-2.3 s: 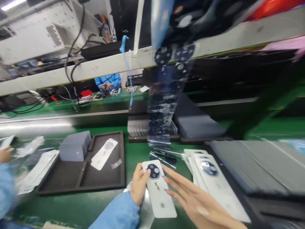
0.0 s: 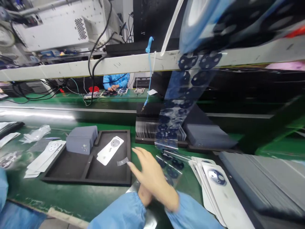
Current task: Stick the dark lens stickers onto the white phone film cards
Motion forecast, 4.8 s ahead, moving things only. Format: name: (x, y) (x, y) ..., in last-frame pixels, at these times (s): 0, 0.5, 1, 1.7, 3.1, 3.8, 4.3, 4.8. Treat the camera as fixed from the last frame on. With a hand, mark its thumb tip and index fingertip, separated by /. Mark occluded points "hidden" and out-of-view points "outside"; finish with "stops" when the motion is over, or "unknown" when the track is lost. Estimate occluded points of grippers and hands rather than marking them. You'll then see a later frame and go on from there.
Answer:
white phone film card: (111, 150) (110, 150) (148, 182) (154, 182) (151, 178) (153, 178) (149, 176) (156, 183)
dark round lens sticker: hidden hidden hidden hidden hidden hidden (190, 183) (169, 169)
right hand: (131, 162)/(132, 149) (111, 147)/(119, 139) (156, 161)/(156, 157) (187, 163)/(186, 155) (189, 166)/(191, 160) (188, 169)/(181, 168) (198, 185)/(199, 191) (173, 166)/(178, 172)

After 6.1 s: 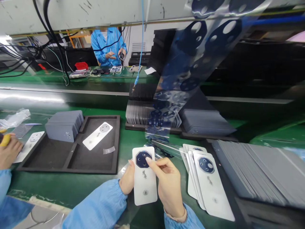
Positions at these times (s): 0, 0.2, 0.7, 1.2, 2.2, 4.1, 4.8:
white phone film card: (145, 176) (145, 177) (145, 176) (144, 176) (141, 177) (136, 173) (142, 182)
dark round lens sticker: (143, 160) (144, 159) (144, 159) (144, 159) (144, 160) (139, 201) (141, 165)
left hand: (129, 158)/(150, 158) (129, 158)/(150, 157) (129, 158)/(150, 157) (130, 158)/(149, 157) (134, 159)/(152, 166) (118, 155)/(145, 157) (128, 153)/(149, 160)
right hand: (148, 159)/(156, 167) (148, 159)/(156, 167) (148, 159)/(156, 167) (148, 159)/(156, 166) (144, 171)/(145, 179) (145, 191)/(147, 193) (141, 164)/(145, 162)

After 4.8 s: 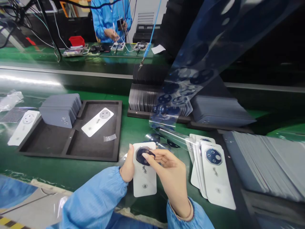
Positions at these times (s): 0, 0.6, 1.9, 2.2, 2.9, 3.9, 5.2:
white phone film card: (144, 172) (144, 173) (145, 171) (145, 172) (144, 178) (152, 185) (222, 178)
dark round lens sticker: (145, 155) (144, 155) (145, 154) (146, 155) (149, 158) (151, 160) (218, 159)
left hand: (130, 142)/(152, 149) (131, 142)/(152, 152) (132, 143)/(154, 152) (131, 141)/(157, 150) (150, 151)/(153, 156) (156, 167)/(155, 154) unknown

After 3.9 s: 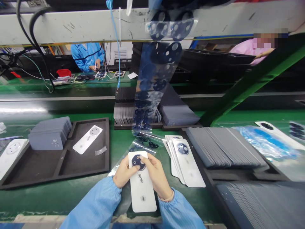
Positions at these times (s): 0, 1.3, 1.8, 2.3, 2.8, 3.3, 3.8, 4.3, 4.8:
white phone film card: (142, 183) (189, 163) stops
white phone film card: (88, 139) (88, 139) (83, 142) (121, 167) (130, 161) (130, 160) (134, 164) (136, 168) (136, 168)
dark round lens sticker: (139, 162) (184, 150) stops
dark round lens sticker: hidden hidden hidden hidden hidden (146, 143) (141, 150) (138, 152) (138, 153)
right hand: (140, 155)/(136, 155) (113, 154)/(112, 139) (82, 138)/(94, 129) (126, 148)/(128, 139) (149, 144)/(147, 137) (148, 146)/(146, 148) (144, 147)/(150, 148) (139, 150)/(145, 145) (139, 150)/(145, 145)

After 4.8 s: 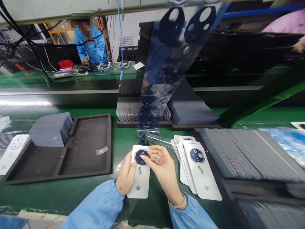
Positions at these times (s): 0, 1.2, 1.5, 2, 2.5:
white phone film card: (140, 172) (139, 173) (138, 173) (140, 174) (140, 179)
left hand: (139, 162)/(138, 151) (138, 161)/(139, 150) (137, 159)/(139, 152) (140, 162)/(138, 157) (141, 161)/(137, 158)
right hand: (143, 155)/(150, 148) (143, 155)/(150, 148) (142, 155)/(149, 149) (141, 156)/(148, 146) (146, 155)/(143, 144)

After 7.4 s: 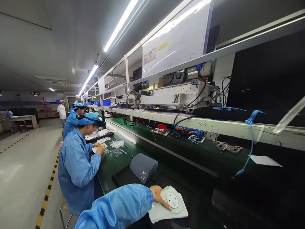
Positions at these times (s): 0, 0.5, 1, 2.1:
stack of white phone film cards: (168, 205) (168, 202) (178, 207) (171, 201)
white phone film card: hidden hidden (177, 219) outside
left hand: (172, 213)/(164, 199) (178, 226)/(172, 194) (196, 214)/(183, 198) outside

